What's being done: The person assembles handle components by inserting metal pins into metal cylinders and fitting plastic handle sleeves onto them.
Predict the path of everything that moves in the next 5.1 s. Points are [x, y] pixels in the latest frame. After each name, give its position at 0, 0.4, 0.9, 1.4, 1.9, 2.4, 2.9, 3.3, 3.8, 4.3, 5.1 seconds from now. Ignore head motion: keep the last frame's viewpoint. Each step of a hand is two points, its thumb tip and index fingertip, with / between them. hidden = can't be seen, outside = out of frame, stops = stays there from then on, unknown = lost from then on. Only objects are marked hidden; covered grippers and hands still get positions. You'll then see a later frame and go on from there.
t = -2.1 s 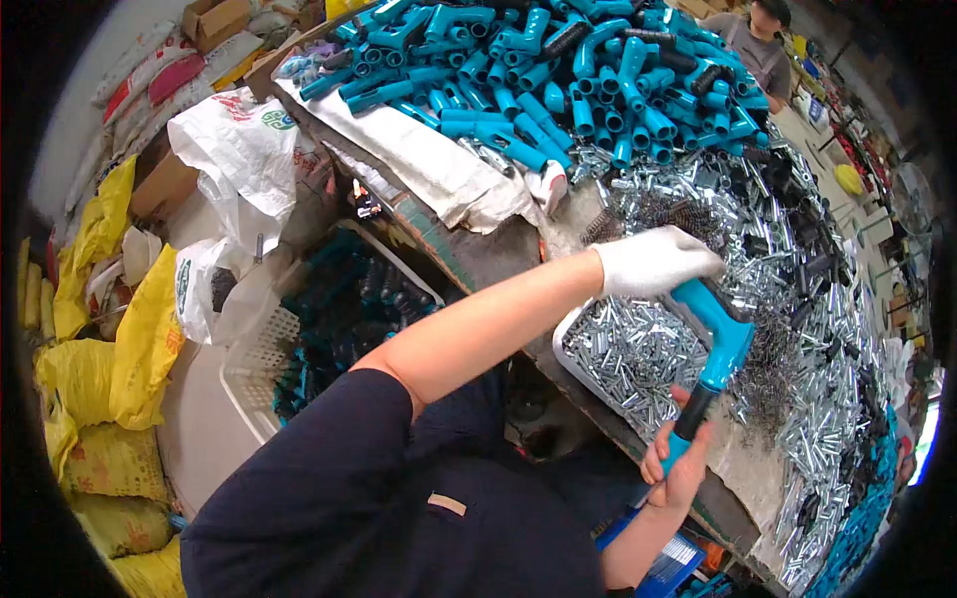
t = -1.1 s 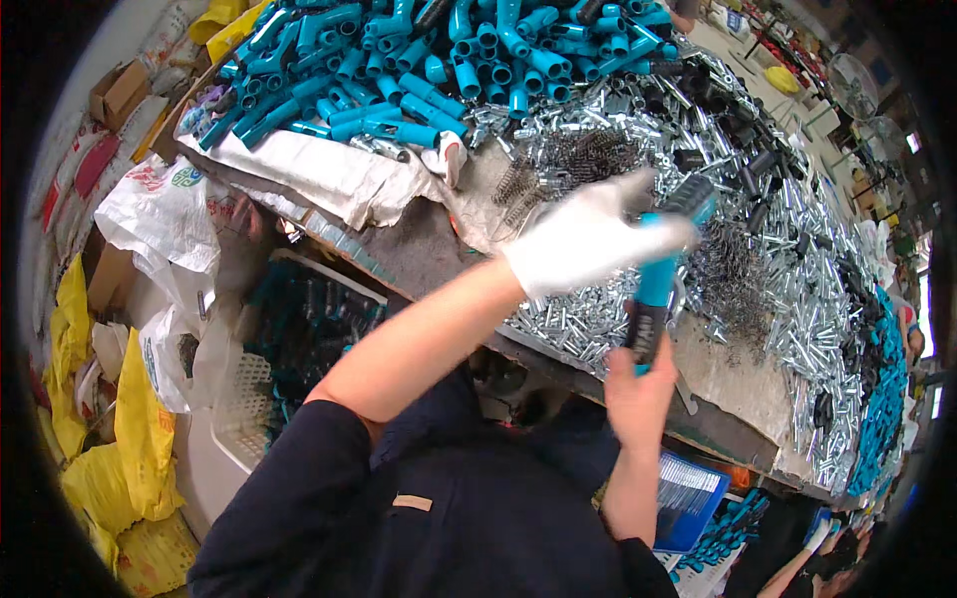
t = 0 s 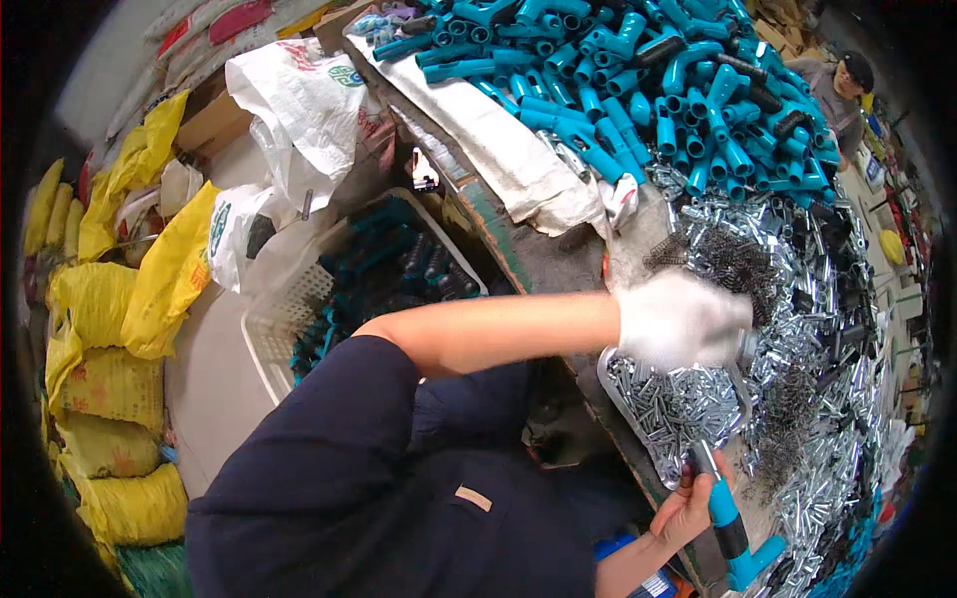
teal and black angled handle assembly: [731, 538] [731, 528] [727, 535] [728, 536] [729, 537] [725, 534] [759, 520] [745, 532] [735, 538] [604, 481] hidden
short metal nozzle insert: [746, 347] [686, 439] [690, 452] [692, 449] hidden hidden hidden hidden hidden hidden hidden
left hand: [726, 344]/[724, 324] [673, 443]/[671, 426] [690, 449]/[669, 447] [694, 454]/[703, 440] [689, 459]/[720, 431] [705, 453]/[731, 424] [638, 500]/[628, 490] [641, 485]/[636, 475] [632, 488]/[627, 478] [551, 417]/[558, 415] [570, 391]/[580, 373]
right hand: [709, 478]/[717, 456] [702, 480]/[711, 460] [693, 490]/[709, 467] [707, 490]/[711, 473] [709, 485]/[711, 472] [710, 487]/[709, 472] [715, 487]/[706, 481] [695, 488]/[700, 484] [678, 488]/[685, 492] [615, 522]/[630, 502] [580, 424]/[581, 435]

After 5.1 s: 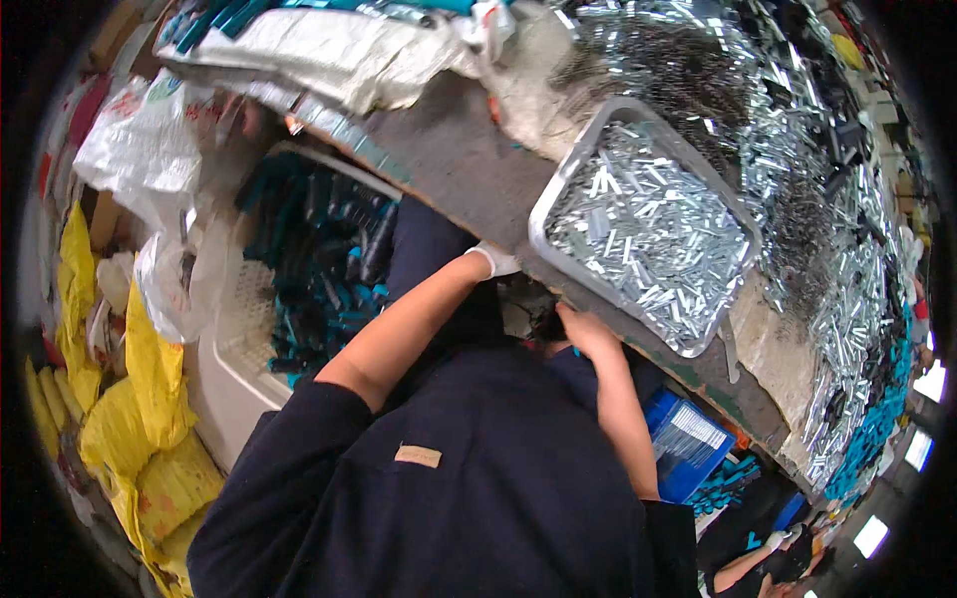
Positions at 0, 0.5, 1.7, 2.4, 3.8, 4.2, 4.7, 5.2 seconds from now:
narrow metal tube: hidden hidden hidden hidden hidden hidden [856, 243] [857, 187]
left hand: [534, 263]/[539, 238] [551, 344]/[560, 325] [573, 364]/[566, 343] [292, 355]/[297, 340] [507, 170]/[509, 136] [504, 172]/[510, 143] [504, 180]/[511, 155] [505, 186]/[516, 163]
right hand: [558, 296]/[569, 303] [546, 302]/[563, 275] [575, 335]/[562, 322] [591, 287]/[568, 278] [816, 271]/[820, 263] [829, 261]/[837, 245] [856, 250]/[860, 245] [852, 193]/[856, 189]

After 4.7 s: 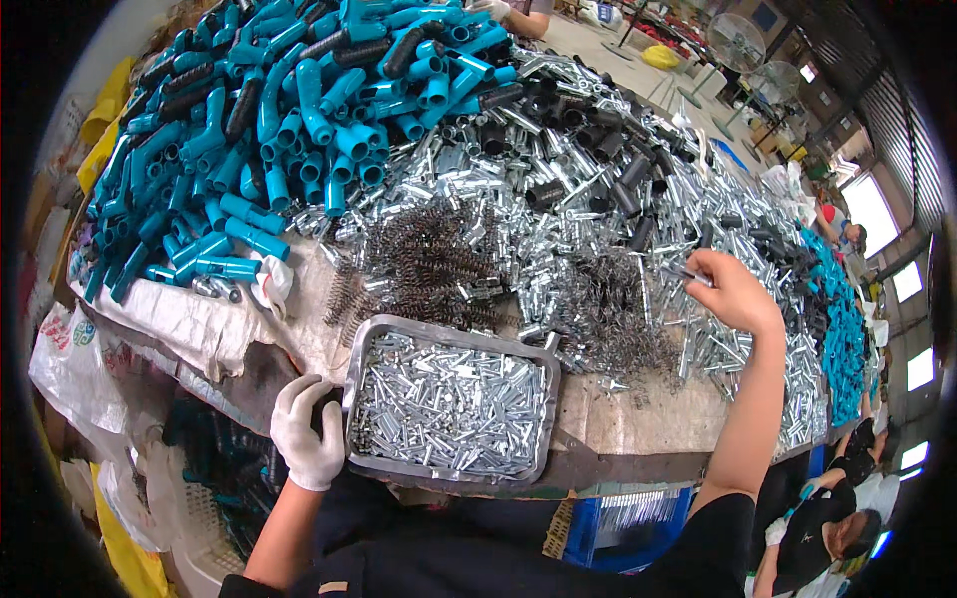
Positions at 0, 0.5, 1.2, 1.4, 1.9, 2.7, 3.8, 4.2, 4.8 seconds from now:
wide metal cylinder: hidden hidden hidden [695, 207] [454, 446] [469, 508] [423, 474] [442, 476] [441, 491]
narrow metal tube: [691, 275] [674, 219] [655, 196] [635, 244] [502, 472] [480, 511] [458, 462] [483, 465] [485, 484]
coil spring: hidden hidden hidden hidden hidden hidden hidden [596, 447] [516, 473]
left hand: [327, 405]/[323, 387] [329, 409]/[327, 393] [332, 405]/[330, 396] [336, 400]/[333, 389] [457, 467]/[469, 439] [477, 528]/[466, 501] [430, 488]/[413, 480] [451, 487]/[442, 479] [463, 517]/[456, 469]
right hand: [692, 282]/[697, 272] [669, 231]/[676, 220] [661, 203]/[670, 183] [672, 209]/[684, 203] [496, 471]/[490, 453] [451, 518]/[473, 487] [578, 436]/[586, 407] [602, 448]/[595, 424] [519, 485]/[519, 455]

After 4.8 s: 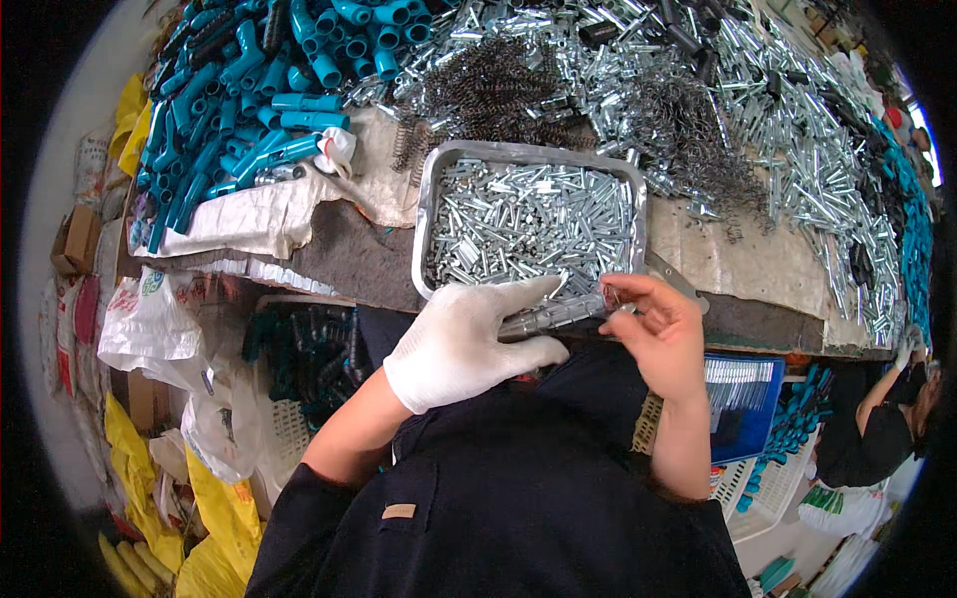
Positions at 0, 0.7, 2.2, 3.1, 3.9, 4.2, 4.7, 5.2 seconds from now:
wide metal cylinder: [526, 321] [534, 277] [501, 250] [603, 265] [491, 276] [500, 285] [492, 278] [503, 273]
narrow metal tube: [576, 309] [572, 258] hidden [633, 239] [516, 256] [535, 268] [522, 256] [534, 253]
long metal pin: hidden hidden hidden [748, 334] [687, 216] [613, 230] [596, 218] [601, 214]
left hand: [552, 350]/[542, 296] [551, 297]/[531, 297] [510, 251]/[513, 248] [617, 297]/[608, 299] [483, 287]/[486, 293] [498, 292]/[494, 289] [500, 283]/[487, 269] [509, 276]/[497, 269]
right hand: [614, 312]/[612, 277] [621, 414]/[605, 370] [686, 376]/[685, 375] [776, 330]/[775, 298] [688, 214]/[681, 199] [637, 219]/[628, 209] [622, 209]/[615, 199] [606, 218]/[601, 203]

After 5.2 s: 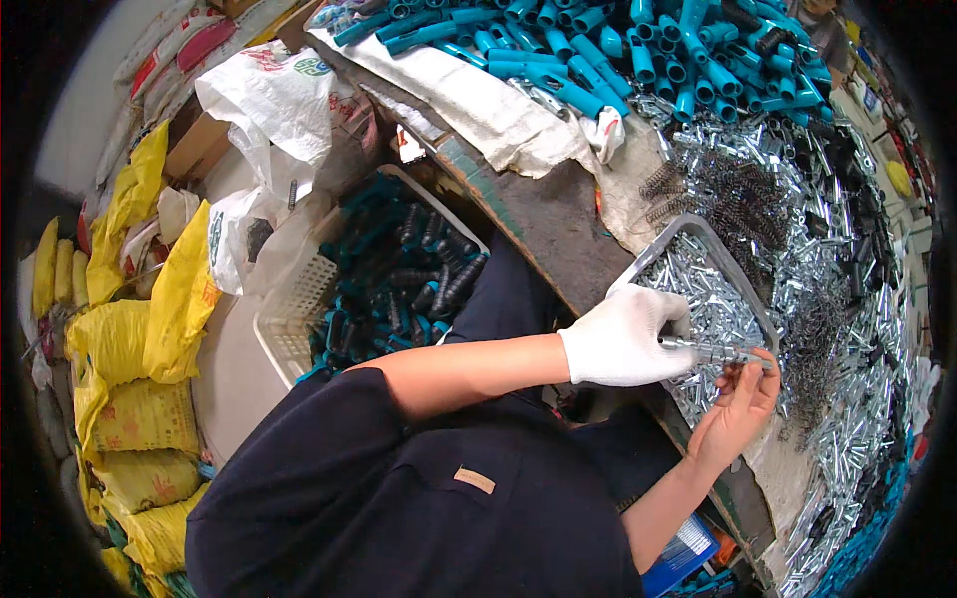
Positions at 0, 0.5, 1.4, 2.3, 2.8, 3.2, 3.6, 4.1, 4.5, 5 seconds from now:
wide metal cylinder: [680, 347] [681, 347] [688, 327] [680, 330] [676, 331] [691, 390] [658, 387] hidden hidden hidden
long metal pin: [751, 359] [719, 354] hidden hidden hidden hidden hidden hidden hidden hidden
teal slotted plastic sleeve: hidden hidden hidden [780, 187] [755, 432] [738, 424] [707, 410] [702, 389] [691, 308] [696, 322]
left hand: [687, 355]/[674, 339] [675, 358]/[660, 341] [680, 336]/[666, 328] [685, 340]/[669, 332] [685, 350]/[669, 339] [687, 393]/[670, 380] [685, 362]/[669, 368] [697, 381]/[688, 379] [676, 331]/[673, 306] [681, 340]/[680, 309]
right hand: [753, 364]/[755, 351] [737, 358]/[726, 334] [738, 225]/[760, 186] [813, 161]/[756, 131] [764, 428]/[778, 417] [764, 424]/[762, 424] [740, 409]/[720, 406] [734, 388]/[712, 383] [720, 364]/[717, 358] [713, 349]/[715, 346]

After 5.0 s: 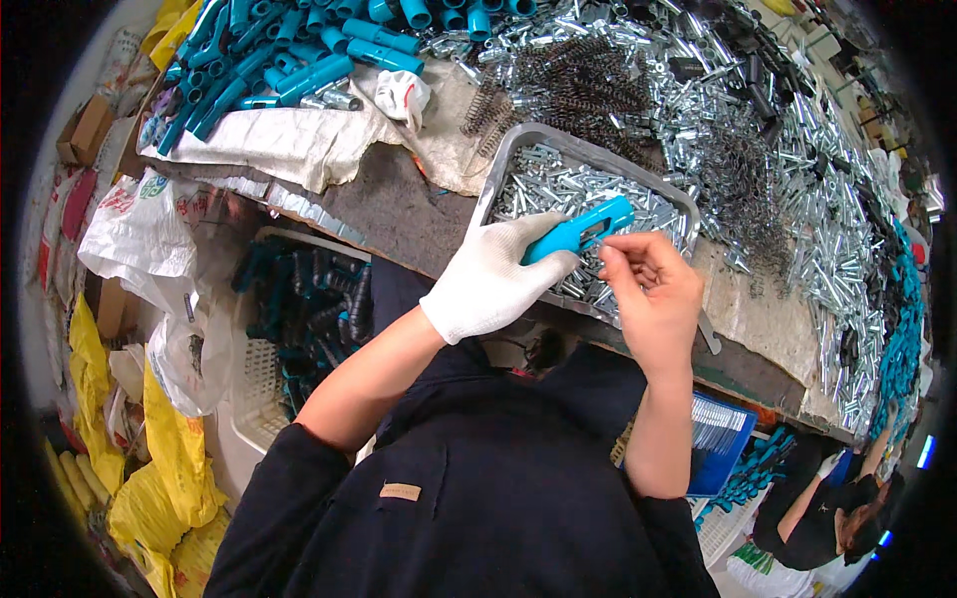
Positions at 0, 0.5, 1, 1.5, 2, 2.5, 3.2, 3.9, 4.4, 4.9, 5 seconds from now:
wide metal cylinder: hidden hidden hidden [642, 358] [612, 363] [626, 355] [619, 369] [617, 395] [649, 375] [690, 360] [693, 353]
teal slotted plastic sleeve: [580, 232] [609, 245] [685, 240] [680, 273] [618, 270] [648, 271] [642, 268] [658, 286] [706, 295] [754, 295] [760, 305]
left hand: [568, 261]/[560, 226] [589, 276]/[585, 232] [640, 251]/[628, 236] [596, 229]/[591, 226] [639, 275]/[614, 271] [578, 248]/[578, 236] [622, 263]/[614, 264] [657, 291]/[648, 273] [688, 305]/[656, 282] [738, 332]/[686, 369] [752, 328]/[700, 349]
right hand: [612, 251]/[613, 247] [619, 247]/[624, 235] [698, 254]/[677, 222] [703, 276]/[671, 256] [641, 281]/[628, 245] [658, 271]/[638, 261] [667, 268]/[622, 233] [682, 289]/[635, 242] [733, 309]/[685, 274] [763, 309]/[746, 283] [761, 315]/[744, 290]

